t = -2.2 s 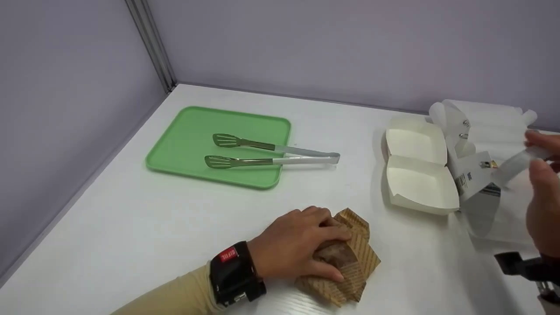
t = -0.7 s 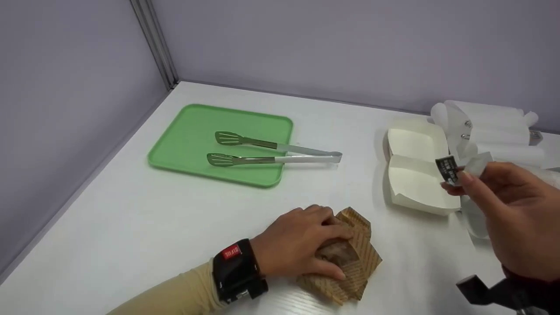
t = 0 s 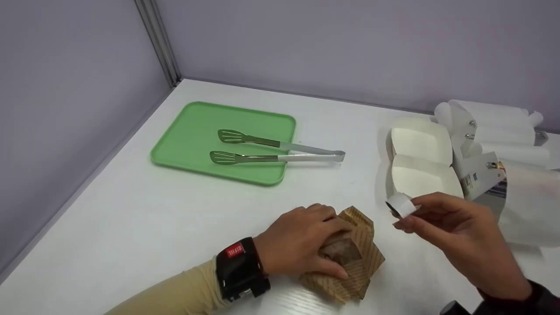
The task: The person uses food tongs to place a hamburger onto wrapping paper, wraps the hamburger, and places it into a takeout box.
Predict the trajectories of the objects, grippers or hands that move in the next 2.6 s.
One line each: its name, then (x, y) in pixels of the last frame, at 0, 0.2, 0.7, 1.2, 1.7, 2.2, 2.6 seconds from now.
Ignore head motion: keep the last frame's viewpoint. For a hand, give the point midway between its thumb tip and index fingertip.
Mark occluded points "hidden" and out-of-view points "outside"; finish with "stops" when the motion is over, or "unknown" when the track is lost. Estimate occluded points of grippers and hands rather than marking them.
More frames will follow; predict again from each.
black and white sticker label: (400, 206) (391, 212) (381, 235) (371, 238) (369, 238) stops
left hand: (351, 251) (350, 244) (351, 238) (355, 242) (358, 250) (349, 257) (341, 262)
right hand: (407, 214) (399, 221) (381, 230) (373, 235) stops

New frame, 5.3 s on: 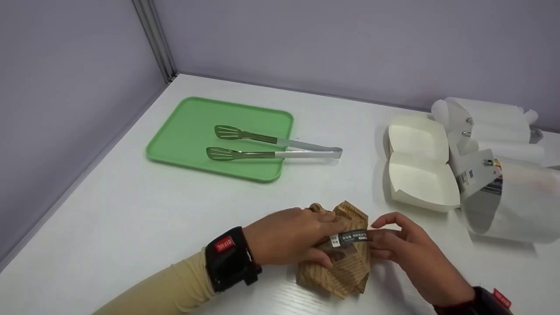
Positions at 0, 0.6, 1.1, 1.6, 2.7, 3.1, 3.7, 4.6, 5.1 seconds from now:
white clamshell takeout box: (421, 161) (421, 161) (421, 161) (420, 168) (411, 199) (416, 195) stops
left hand: (343, 243) (338, 252) (328, 244) (336, 227) (310, 193) (310, 204) (323, 235) (330, 246) (331, 242)
right hand: (371, 228) (367, 227) (405, 205) (413, 211) (402, 241) (372, 229) (337, 225) (327, 233) (326, 242)

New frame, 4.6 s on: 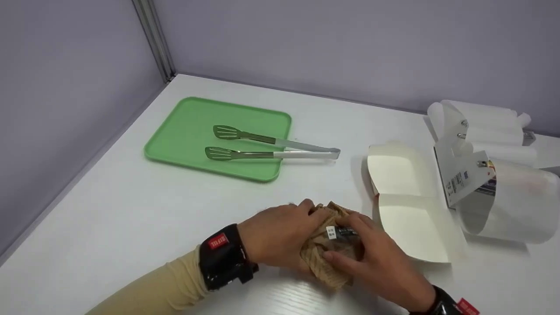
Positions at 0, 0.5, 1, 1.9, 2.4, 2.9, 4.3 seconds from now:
hamburger wrapped in brown printed paper: (330, 245) (333, 243) (344, 235) (398, 225) (424, 221) (441, 221) (411, 231)
black and white sticker label: (340, 233) (340, 232) (348, 225) (406, 212) (435, 204) (449, 205) (419, 221)
left hand: (328, 245) (328, 241) (337, 233) (387, 222) (411, 222) (427, 219) (391, 230)
right hand: (324, 233) (324, 241) (335, 236) (395, 222) (423, 216) (441, 217) (411, 229)

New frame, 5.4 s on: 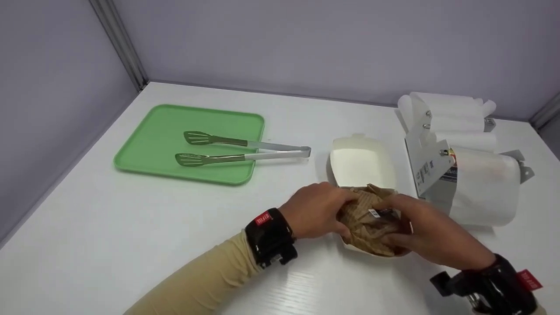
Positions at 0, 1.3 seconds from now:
left hand: (355, 220) (345, 176)

